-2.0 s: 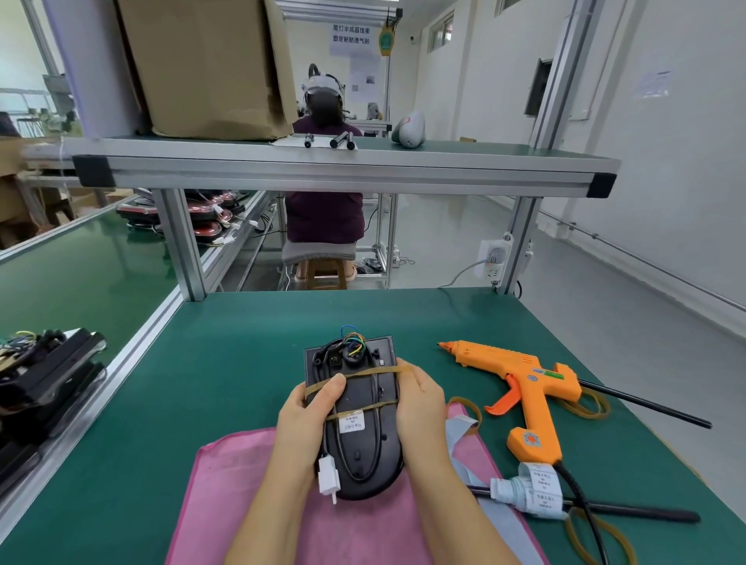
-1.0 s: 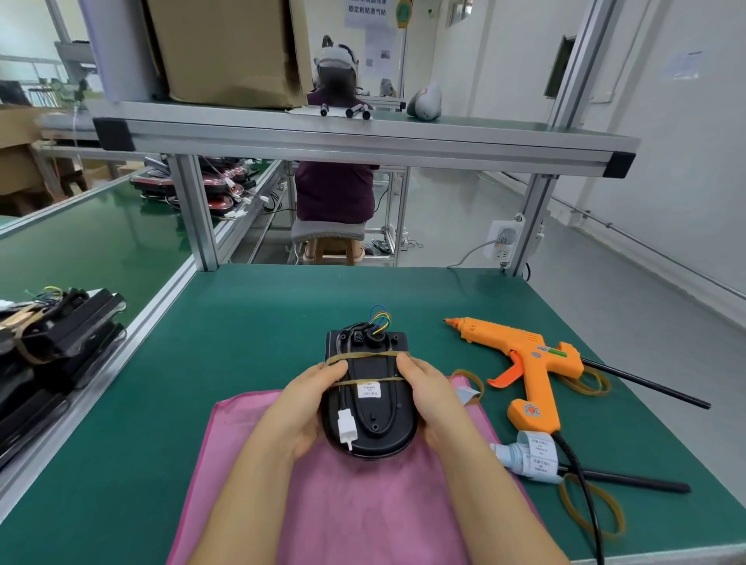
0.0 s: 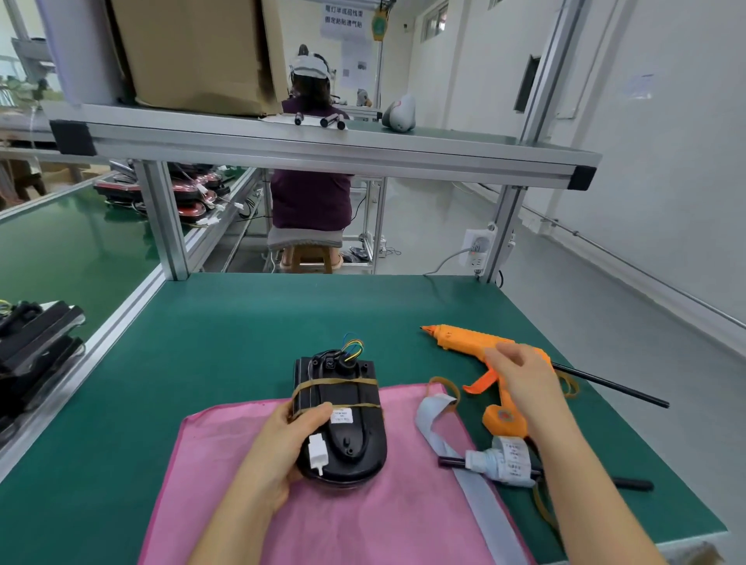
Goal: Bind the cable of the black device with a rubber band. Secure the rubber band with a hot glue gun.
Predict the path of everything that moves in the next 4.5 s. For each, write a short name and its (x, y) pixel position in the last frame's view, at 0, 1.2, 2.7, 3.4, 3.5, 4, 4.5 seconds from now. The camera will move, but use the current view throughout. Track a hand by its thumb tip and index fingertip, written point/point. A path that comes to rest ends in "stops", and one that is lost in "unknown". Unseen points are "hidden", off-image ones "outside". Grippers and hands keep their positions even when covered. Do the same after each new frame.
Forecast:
orange hot glue gun: (495, 354) (478, 308) (447, 350) (449, 346) (450, 349) (439, 343) (448, 353)
right hand: (487, 348)/(492, 345) (474, 327)/(452, 334) (437, 389)/(433, 397) (437, 384)/(435, 391) (439, 389)/(438, 394) (427, 385)/(424, 391) (436, 394)/(434, 412)

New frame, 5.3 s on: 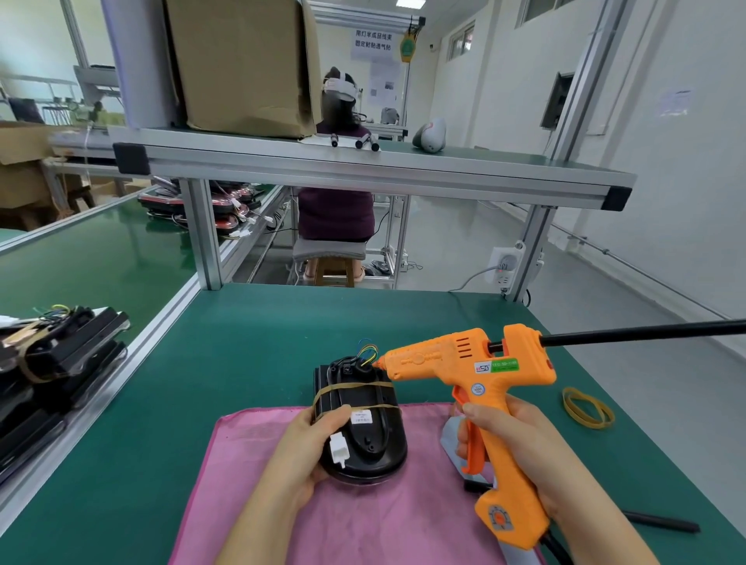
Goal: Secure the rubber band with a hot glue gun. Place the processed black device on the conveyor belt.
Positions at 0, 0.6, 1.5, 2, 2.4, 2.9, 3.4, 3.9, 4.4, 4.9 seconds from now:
black device with cable and rubber bands: (360, 421) (360, 424) (361, 424) (363, 425) (361, 415) (356, 442) (294, 412) (177, 352) outside outside
orange hot glue gun: (476, 368) (466, 363) (541, 352) (530, 377) (532, 383) (531, 421) (531, 421) (531, 421) hidden hidden
left hand: (353, 413)/(357, 408) (354, 413)/(358, 409) (352, 414)/(356, 408) (354, 414)/(358, 409) (349, 407)/(353, 396) (337, 426)/(351, 388) (201, 375)/(276, 379) (178, 380)/(192, 373) (52, 322)/outside (46, 310)/outside
right hand: (461, 408)/(457, 420) (452, 403)/(450, 412) (535, 361)/(513, 371) (525, 375)/(519, 389) (534, 387)/(545, 393) (425, 329)/(419, 342) (328, 359)/(314, 368) (233, 325)/(219, 350) (87, 272)/(77, 292) (66, 264)/(72, 297)

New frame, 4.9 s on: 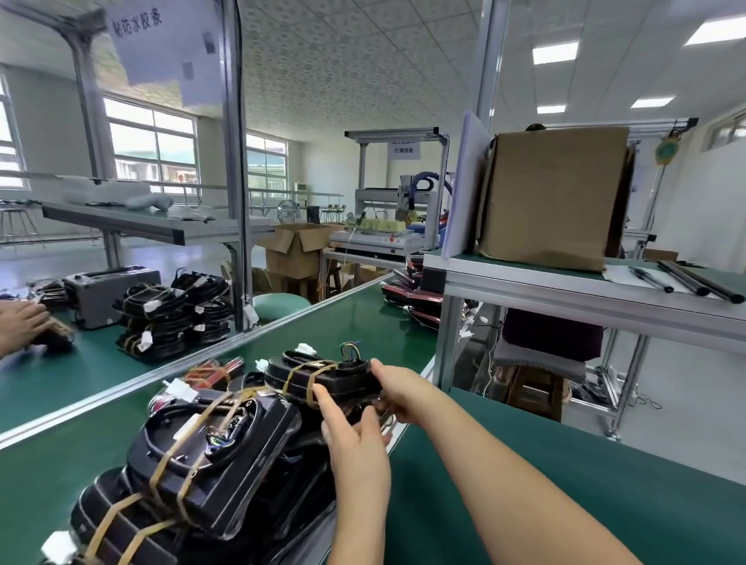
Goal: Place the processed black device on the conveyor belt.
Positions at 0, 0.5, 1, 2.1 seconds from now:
black device with cable and rubber bands: (323, 380) (321, 380) (324, 381) (399, 393)
left hand: (366, 406)/(316, 372) (379, 415)/(332, 381) (379, 416)/(346, 381) (389, 441)/(366, 407)
right hand: (372, 361)/(369, 389) (371, 374)/(358, 382) (373, 378)/(356, 377) (370, 386)/(362, 389)

